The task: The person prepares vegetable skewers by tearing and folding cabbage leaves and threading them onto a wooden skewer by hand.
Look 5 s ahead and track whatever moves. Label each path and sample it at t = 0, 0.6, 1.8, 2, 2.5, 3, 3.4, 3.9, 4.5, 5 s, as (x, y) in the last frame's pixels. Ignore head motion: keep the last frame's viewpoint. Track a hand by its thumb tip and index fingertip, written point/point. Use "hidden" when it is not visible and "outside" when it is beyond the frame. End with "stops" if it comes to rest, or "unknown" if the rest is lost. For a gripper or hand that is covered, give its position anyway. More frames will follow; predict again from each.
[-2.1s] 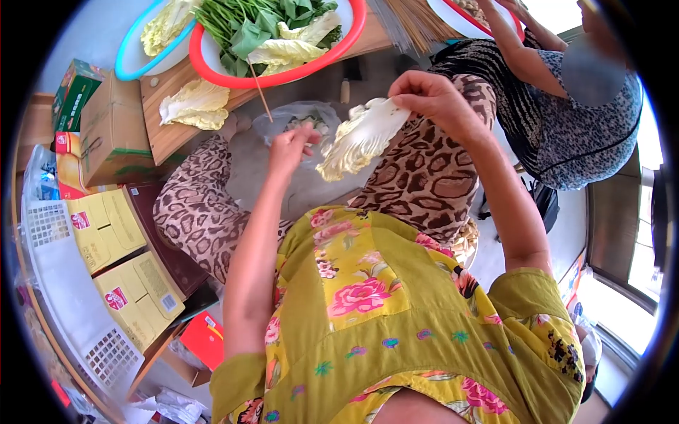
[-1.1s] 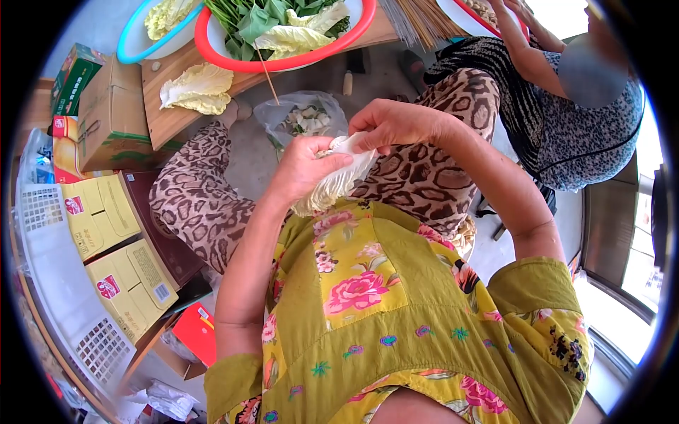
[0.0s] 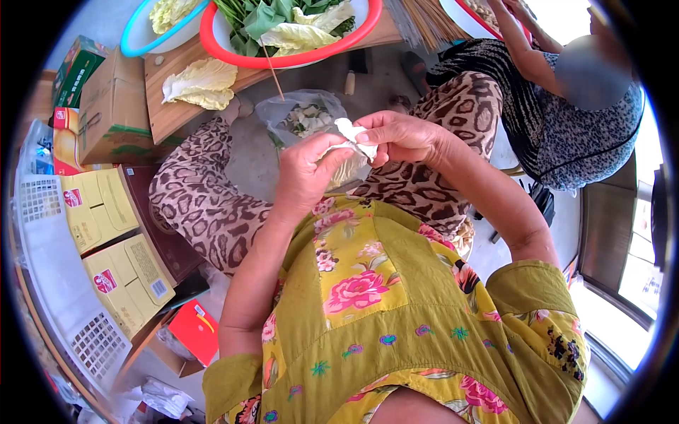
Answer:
pale cabbage leaf: (348, 161) (239, 153) (199, 86) stops
long pale cabbage leaf: (308, 30) (308, 30) (310, 32) (312, 20) outside outside (278, 153) (293, 180) (304, 178) (312, 180)
left hand: (350, 151)/(346, 146) (217, 140)/(217, 127) (188, 112)/(187, 107) (189, 112)/(188, 108) (192, 123)/(190, 116) (157, 81)/(160, 63) (290, 117)/(291, 98) (311, 150)/(313, 144) (321, 164)/(320, 156) (311, 155)/(321, 155)
right hand: (359, 136)/(349, 142) (349, 111)/(344, 97) outside outside outside outside (274, 75)/(274, 69) (308, 135)/(318, 129) (321, 144)/(316, 152) (322, 149)/(320, 157)

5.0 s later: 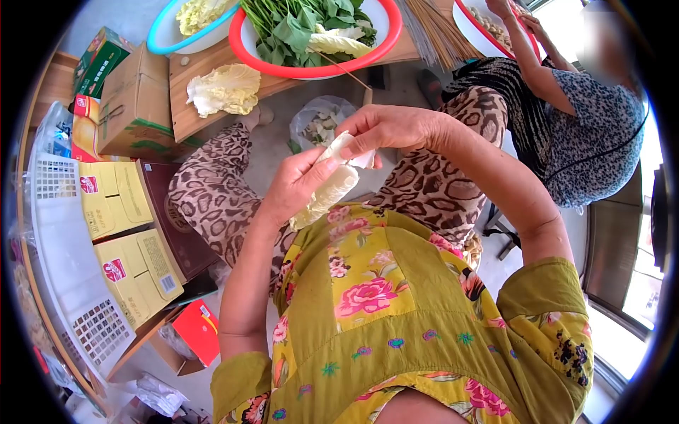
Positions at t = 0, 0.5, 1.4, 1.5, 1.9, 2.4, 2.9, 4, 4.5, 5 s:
long pale cabbage leaf: (331, 185) (344, 185) (343, 197) (343, 198) (342, 190) (336, 193) (276, 168) (223, 80) stops
pale cabbage leaf: hidden hidden hidden hidden hidden hidden hidden (338, 35) (335, 18) outside
left hand: (334, 161)/(342, 162) (345, 169)/(340, 171) (349, 174)/(348, 178) (347, 170)/(346, 176) (345, 165)/(347, 170) (343, 167)/(345, 173) (247, 142)/(248, 133) (221, 120)/(221, 116) (224, 118)/(227, 112) (238, 104)/(243, 95)
right hand: (344, 156)/(341, 164) (354, 154)/(349, 162) (351, 168)/(352, 166) (350, 163)/(349, 167) (354, 157)/(352, 163) (366, 158)/(360, 165) (352, 126)/(350, 123) (357, 30)/(346, 31) (348, 1)/(347, 4) outside

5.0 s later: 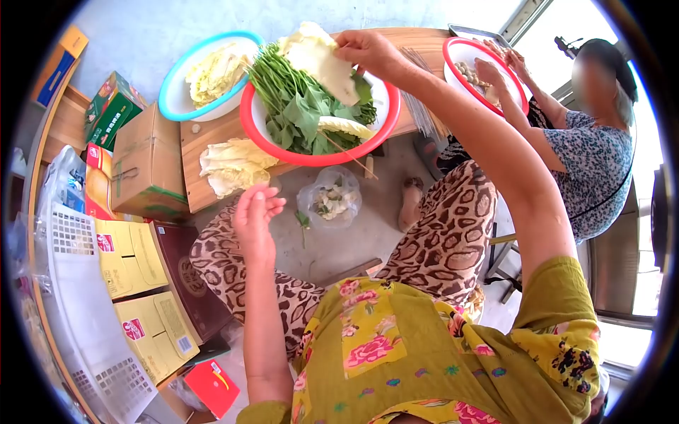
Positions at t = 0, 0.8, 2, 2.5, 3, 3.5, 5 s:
pale cabbage leaf: (321, 61) (246, 126) (312, 232) (321, 273) (328, 281) (337, 278) (286, 248)
left hand: (257, 195)/(261, 184) (261, 120)/(261, 117) (261, 227)/(258, 209) (330, 253)/(329, 254) (342, 264)/(338, 263) (348, 271)/(344, 265) (269, 229)/(270, 218)
right hand: (337, 53)/(333, 50) (329, 103)/(324, 102) (330, 195)/(333, 197) (336, 246)/(342, 245) (343, 257)/(347, 260) (350, 261)/(350, 265) (402, 148)/(390, 157)

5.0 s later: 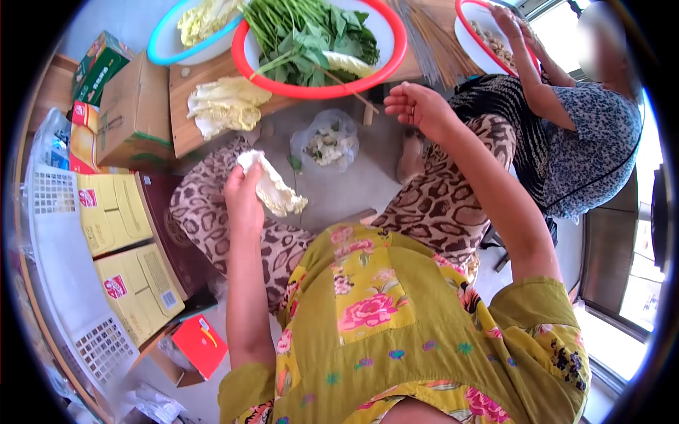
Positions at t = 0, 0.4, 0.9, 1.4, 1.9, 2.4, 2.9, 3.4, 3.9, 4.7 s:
pale cabbage leaf: (273, 185) (284, 192) (285, 190) (286, 190) (264, 190) (209, 99) (221, 87) (220, 88) (236, 87) (276, 91)
wooden skewer: (354, 93) (354, 93) (364, 98) (373, 101) (384, 46) (361, 101) (328, 114) (322, 116) (327, 119) (352, 127)
narrow pale cabbage leaf: (348, 65) (348, 65) (338, 60) (330, 56) (280, 28) (293, 79) (291, 91) (284, 98) (287, 109) (303, 104)
green leafy sprig: (292, 54) (292, 54) (282, 41) hidden hidden hidden hidden hidden hidden hidden
left hand: (254, 164)/(257, 153) (272, 171)/(273, 162) (270, 172)/(271, 165) (274, 172)/(274, 165) (247, 171)/(247, 161) (194, 85)/(181, 82) (213, 76)/(194, 71) (211, 79)/(191, 75) (225, 79)/(210, 78) (271, 85)/(261, 82)
right hand: (405, 84)/(392, 93) (354, 72)/(352, 67) (302, 64)/(295, 53) (332, 81)/(336, 76) (378, 42)/(363, 45) (364, 110)/(339, 100) (345, 130)/(324, 117) (339, 131)/(319, 119) (334, 130)/(319, 122) (330, 119)/(321, 113)

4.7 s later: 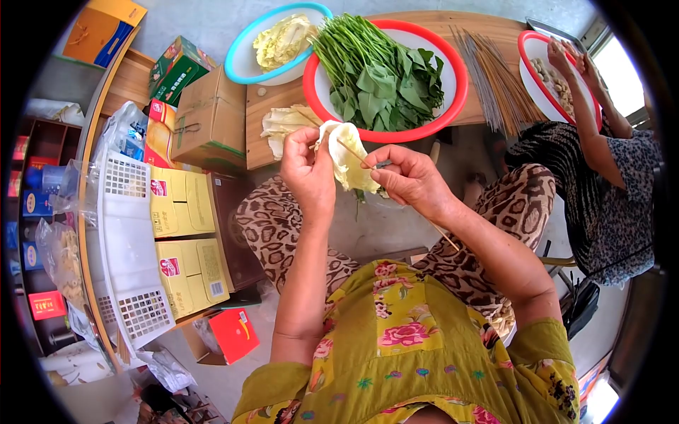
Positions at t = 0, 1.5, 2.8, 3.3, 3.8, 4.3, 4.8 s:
long pale cabbage leaf: (289, 123) (300, 124) (317, 135) (318, 136) (334, 134) (352, 142) (345, 156)
pale cabbage leaf: (330, 143) hidden (348, 156) (346, 158) (347, 159) hidden hidden
wooden skewer: (390, 185) hidden (385, 171) (385, 173) (385, 175) (398, 172) (390, 171)
narrow pale cabbage leaf: (351, 159) hidden (364, 159) (363, 162) (363, 164) (377, 155) (369, 162)
left hand: (327, 135)/(319, 131) (283, 117)/(281, 124) (305, 129)/(295, 120) (306, 131)/(297, 121) (320, 141)/(312, 130) (334, 157)/(324, 139) (269, 123)/(268, 126)

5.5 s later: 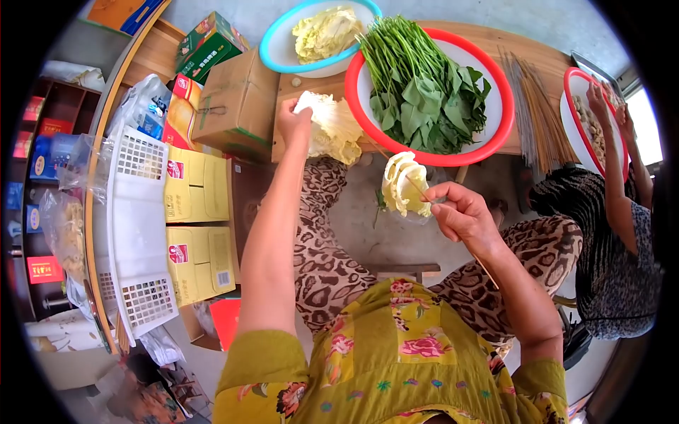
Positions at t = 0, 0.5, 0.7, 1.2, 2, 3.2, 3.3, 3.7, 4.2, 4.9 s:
pale cabbage leaf: (330, 127) (355, 169) (365, 174) (373, 177) (417, 211) (392, 191) (391, 177) (392, 153) (393, 178) (450, 213)
wooden skewer: (427, 212) (421, 218) (426, 220) (429, 221) (430, 221) (428, 212) (428, 206) (428, 203) (428, 206) (442, 211)
narrow pale cabbage leaf: (407, 200) (400, 206) (404, 203) (407, 205) (407, 201) (411, 194) (413, 195) (415, 189) (412, 196) (425, 199)
broad pale cabbage leaf: hidden hidden hidden hidden (333, 136) (333, 136) (333, 136) (336, 127) (328, 119) (456, 213)
left hand: (311, 108)/(302, 103) (336, 147)/(318, 138) (340, 147)/(322, 139) (343, 146)/(326, 136) (361, 154)/(351, 150) (296, 140)/(297, 136) (297, 124)/(294, 122) (319, 124)/(307, 117) (296, 92)/(286, 86) (361, 144)/(348, 135)

